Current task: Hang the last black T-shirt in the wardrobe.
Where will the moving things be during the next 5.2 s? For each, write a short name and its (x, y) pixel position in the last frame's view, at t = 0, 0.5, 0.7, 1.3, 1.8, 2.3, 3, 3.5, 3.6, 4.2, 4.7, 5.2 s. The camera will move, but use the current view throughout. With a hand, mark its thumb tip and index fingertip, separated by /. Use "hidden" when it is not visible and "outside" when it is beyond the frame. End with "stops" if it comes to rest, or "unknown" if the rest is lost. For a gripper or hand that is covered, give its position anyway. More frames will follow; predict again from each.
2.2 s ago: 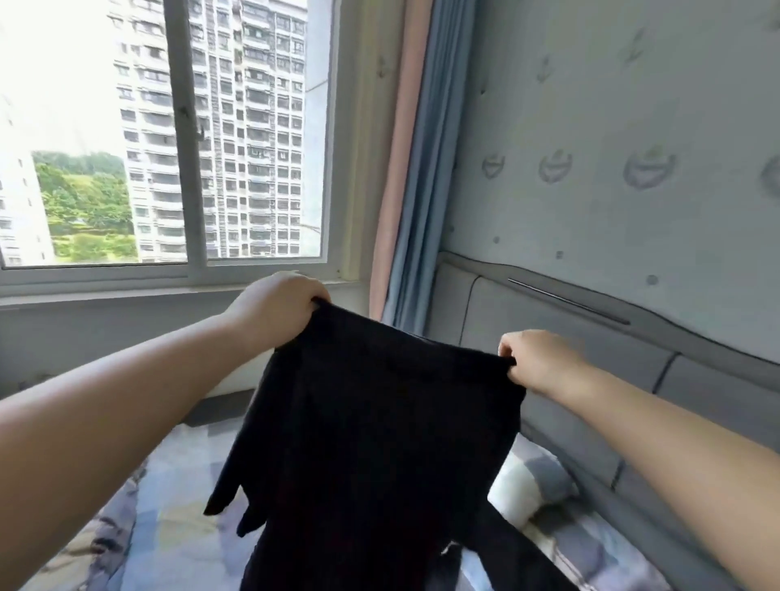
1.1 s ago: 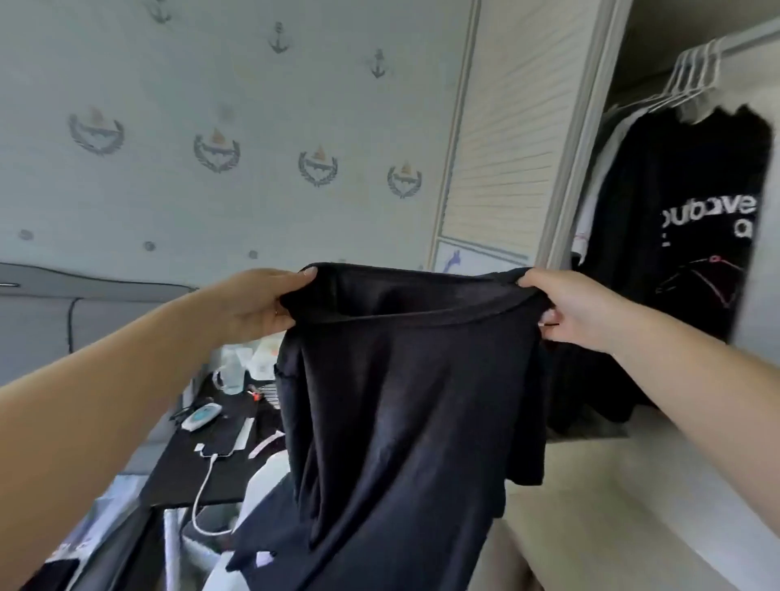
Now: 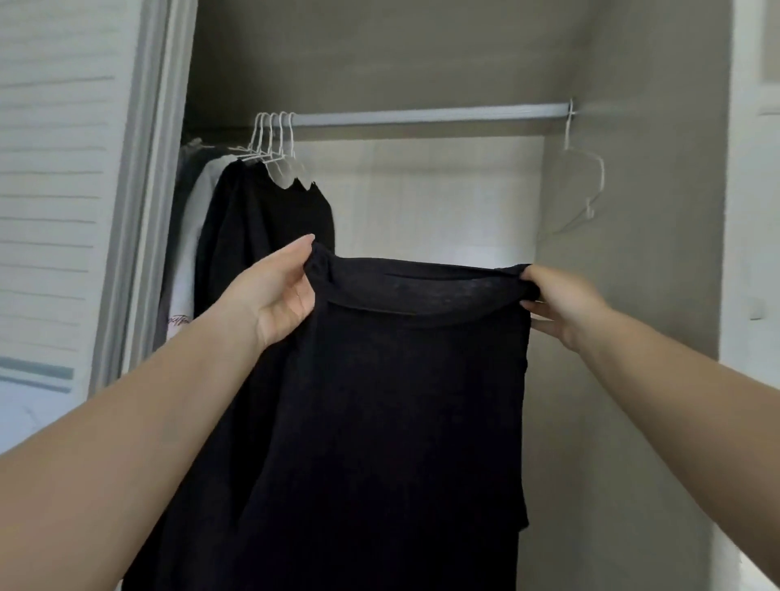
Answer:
black T-shirt: (396, 433) (445, 355) (403, 342) (368, 318) (348, 320) (314, 326) (313, 336) (364, 333) (372, 333) (359, 332) (358, 337) (395, 343)
white wire hanger: (578, 177) (578, 177) (560, 181) (536, 144) (498, 170) (424, 187) (407, 239) (397, 261) (400, 260) (404, 259) (380, 253) (368, 247)
left hand: (316, 248)/(322, 239) (391, 211)/(390, 192) (400, 210)/(399, 190) (388, 219)/(389, 202) (358, 223)/(364, 210) (311, 239)/(333, 243) (328, 262)/(345, 258) (367, 239)/(380, 239) (379, 232)/(381, 242) (392, 219)/(387, 241) (357, 219)/(349, 239) (361, 230)/(342, 245)
right hand: (518, 274)/(516, 277) (539, 202)/(537, 202) (558, 163)/(557, 151) (575, 142)/(575, 133) (547, 138)/(549, 134) (496, 158)/(491, 157) (471, 203)/(463, 207) (451, 233)/(441, 235) (455, 236)/(442, 238) (390, 364)/(391, 335) (395, 347)/(412, 354) (457, 300)/(481, 294)

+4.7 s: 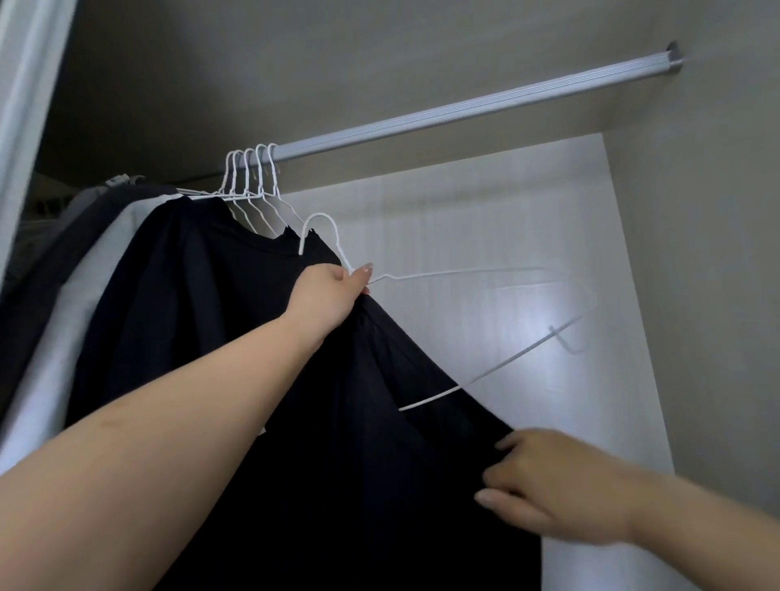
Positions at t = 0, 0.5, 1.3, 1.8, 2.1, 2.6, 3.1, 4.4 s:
black T-shirt: (396, 475) (467, 477) (516, 487) (510, 499) (519, 487) (457, 437) (334, 362) (266, 354)
white wire hanger: (414, 311) (392, 302) (476, 287) (480, 280) (450, 268) (396, 248) (307, 159) (253, 191)
left hand: (369, 262)/(359, 296) (376, 278)/(349, 306) (457, 301)/(426, 323) (406, 300)/(363, 328) (387, 295)/(365, 322) (384, 226)/(393, 239) (306, 199)/(322, 187) (233, 234)/(246, 221)
right hand: (478, 500)/(509, 503) (579, 381)/(614, 361) (547, 328)/(587, 315) (575, 352)/(603, 337) (558, 329)/(531, 315) (403, 265)/(402, 269) (302, 191)/(296, 188) (250, 195)/(253, 212)

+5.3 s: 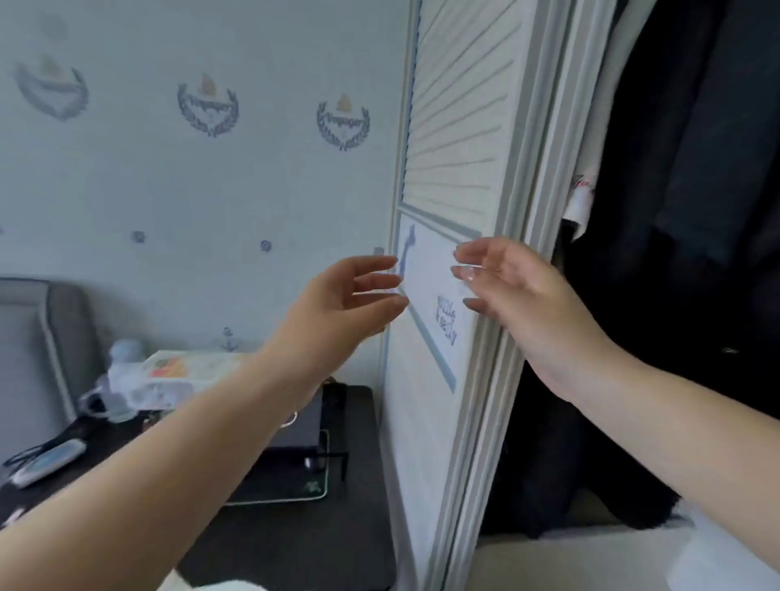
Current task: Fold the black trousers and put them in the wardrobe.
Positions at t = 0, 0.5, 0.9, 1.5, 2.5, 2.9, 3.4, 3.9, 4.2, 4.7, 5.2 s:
left hand: (405, 303)/(402, 264) outside outside unknown
right hand: (460, 265)/(455, 249) (104, 465)/(92, 451) outside outside outside outside outside outside unknown

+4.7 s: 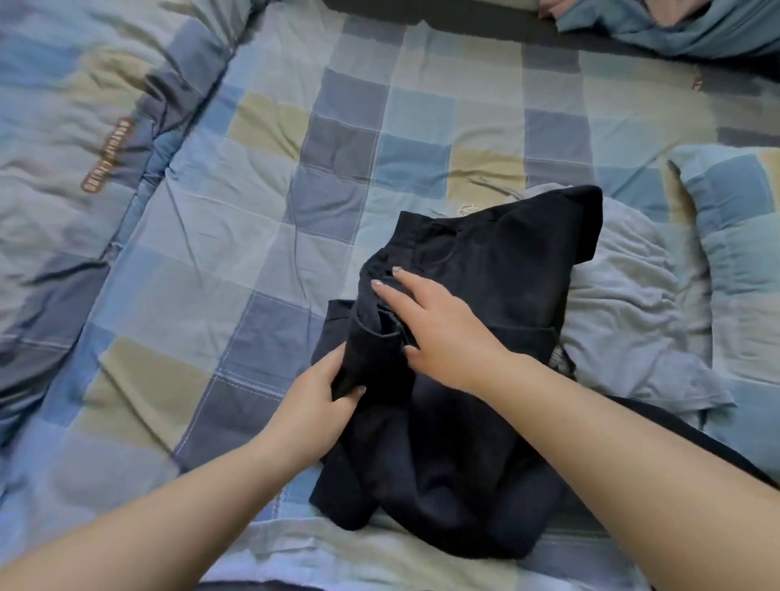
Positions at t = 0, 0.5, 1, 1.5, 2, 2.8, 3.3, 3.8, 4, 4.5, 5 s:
black trousers: (457, 366) (426, 391) hidden hidden hidden hidden hidden hidden hidden outside outside
left hand: (363, 384)/(389, 351) (274, 337)/(253, 326) unknown
right hand: (406, 349)/(375, 281) (318, 345)/(313, 306) unknown

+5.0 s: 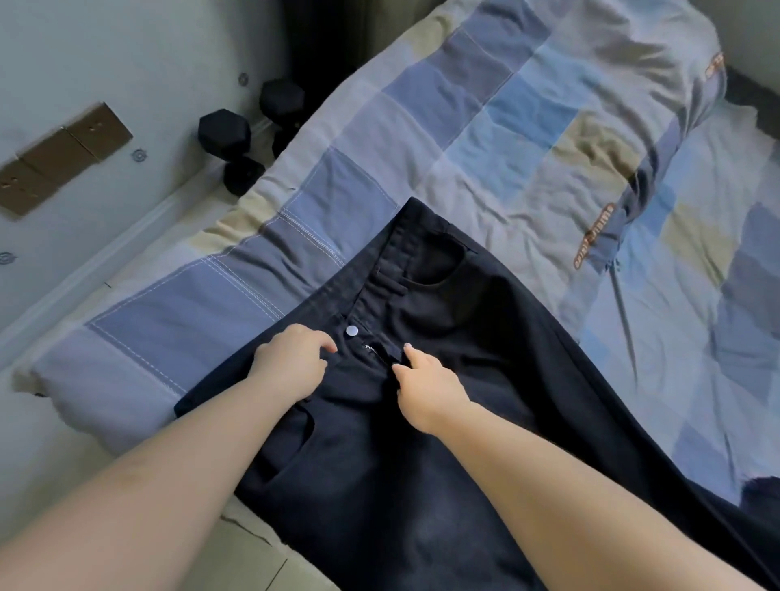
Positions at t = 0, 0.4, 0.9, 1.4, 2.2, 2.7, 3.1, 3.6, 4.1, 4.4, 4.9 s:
black trousers: (445, 426) (443, 417) (518, 463) (678, 552) outside outside (770, 552) (637, 492) (625, 546) outside outside
left hand: (321, 354)/(335, 343) (312, 329)/(341, 310) (441, 351)/(454, 338) outside outside outside outside outside outside outside outside
right hand: (406, 387)/(396, 366) (423, 366)/(425, 333) (546, 423)/(535, 396) outside outside outside outside outside outside outside outside

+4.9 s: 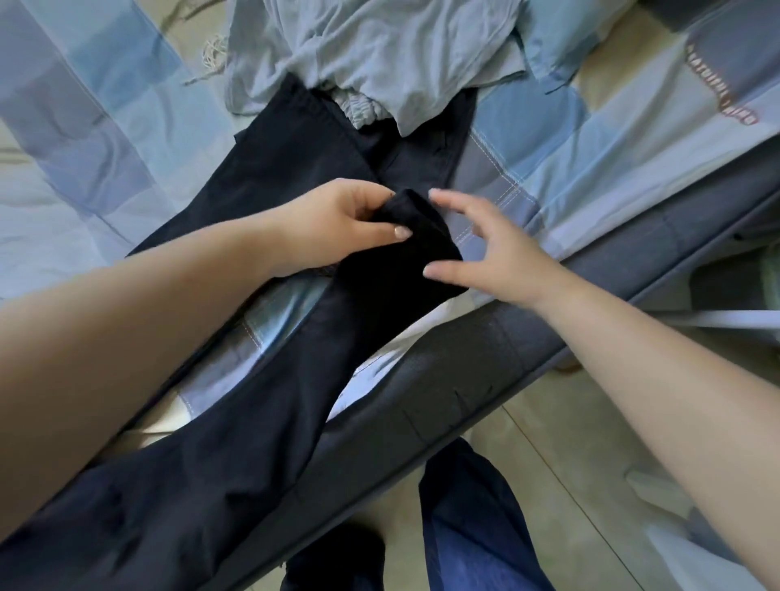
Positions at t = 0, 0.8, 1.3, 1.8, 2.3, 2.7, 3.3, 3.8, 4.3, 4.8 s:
black trousers: (244, 402) (300, 340) (221, 392) (221, 392) (221, 392) (200, 392) (143, 377) (163, 356) (187, 331) (187, 331)
left hand: (406, 237)/(417, 232) (423, 192)/(425, 177) (238, 362)/(243, 350) outside outside outside outside outside outside (144, 444)/(146, 429)
right hand: (421, 268)/(422, 204) (511, 280)/(513, 277) (401, 363)/(393, 348) (137, 576)/(132, 567) outside outside outside outside outside (243, 343)/(216, 328)

